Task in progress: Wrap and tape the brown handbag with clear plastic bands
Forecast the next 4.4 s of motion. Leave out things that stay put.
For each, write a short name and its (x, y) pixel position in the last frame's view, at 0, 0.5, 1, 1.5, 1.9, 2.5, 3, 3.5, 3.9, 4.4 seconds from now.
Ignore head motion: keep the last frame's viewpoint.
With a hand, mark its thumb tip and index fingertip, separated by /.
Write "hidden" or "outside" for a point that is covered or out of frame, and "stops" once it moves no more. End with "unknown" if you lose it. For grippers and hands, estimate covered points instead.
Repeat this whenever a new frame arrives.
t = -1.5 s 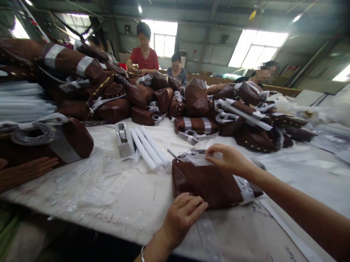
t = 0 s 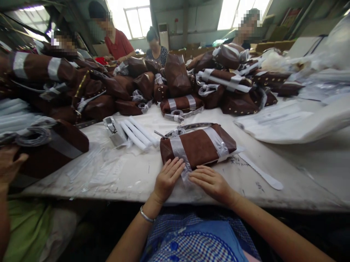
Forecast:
right hand: (196, 181)/(188, 179) (201, 207)/(191, 192) (186, 175)/(187, 180) (186, 174)/(186, 179) (199, 207)/(193, 188) (193, 197)/(190, 187) (191, 198)/(187, 187) (189, 184)/(187, 181) (192, 184)/(188, 185) (197, 193)/(188, 192)

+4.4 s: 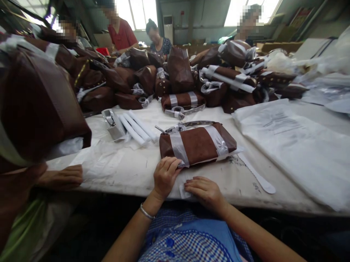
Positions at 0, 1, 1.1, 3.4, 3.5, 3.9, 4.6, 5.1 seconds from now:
brown handbag: (197, 145) (197, 145) (197, 145) (197, 145) (197, 145) (197, 145) (197, 145) (187, 142)
clear plastic band: (179, 149) (177, 148) (177, 148) hidden hidden hidden (180, 160) (172, 149)
piece of clear tape: hidden hidden hidden (106, 123) (103, 124) (108, 141) (119, 139) (175, 157)
left hand: (180, 167)/(181, 161) (175, 169)/(180, 166) (175, 170)/(180, 166) (184, 164)/(190, 164) unknown
right hand: (193, 190)/(185, 189) (185, 161)/(183, 162) (184, 160)/(183, 161) (105, 121)/(107, 123) (102, 126)/(105, 128) (111, 135)/(113, 138) (119, 136)/(121, 137) (182, 167)/(186, 166)

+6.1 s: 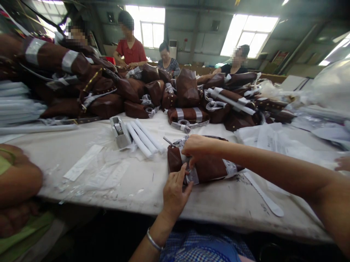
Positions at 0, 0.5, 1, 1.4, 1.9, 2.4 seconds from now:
brown handbag: (205, 162) (206, 159) (213, 159) (228, 178) (224, 186) (221, 192)
clear plastic band: (190, 169) (190, 161) (189, 163) (193, 181) (190, 187) (186, 188)
left hand: (189, 181)/(185, 163) (189, 188)/(200, 177) (174, 162)/(175, 156) (184, 170)/(177, 155) (174, 162)/(170, 154) (172, 163)/(161, 153)
right hand: (189, 163)/(191, 155) (218, 155)/(216, 145) (233, 158)/(239, 148) (261, 180)/(255, 167) (258, 180)/(257, 173) (254, 183)/(245, 174)

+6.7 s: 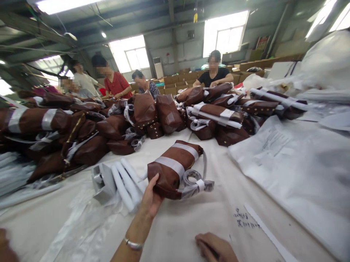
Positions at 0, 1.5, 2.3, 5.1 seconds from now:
brown handbag: (175, 167) (178, 215) (174, 216) (178, 229)
left hand: (159, 175)/(161, 171) (151, 257)/outside (157, 238)/(155, 217) (157, 246)/(149, 225)
right hand: (199, 243)/(195, 237) outside/(191, 228) (196, 253)/(188, 231) (191, 259)/(187, 222)

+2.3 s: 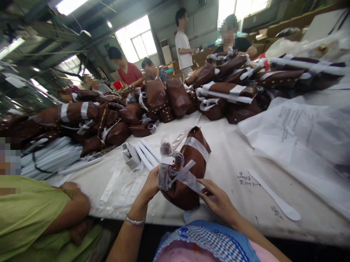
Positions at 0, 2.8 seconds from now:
brown handbag: (185, 170) (189, 180)
left hand: (173, 180)/(171, 168) (173, 188)/(168, 179)

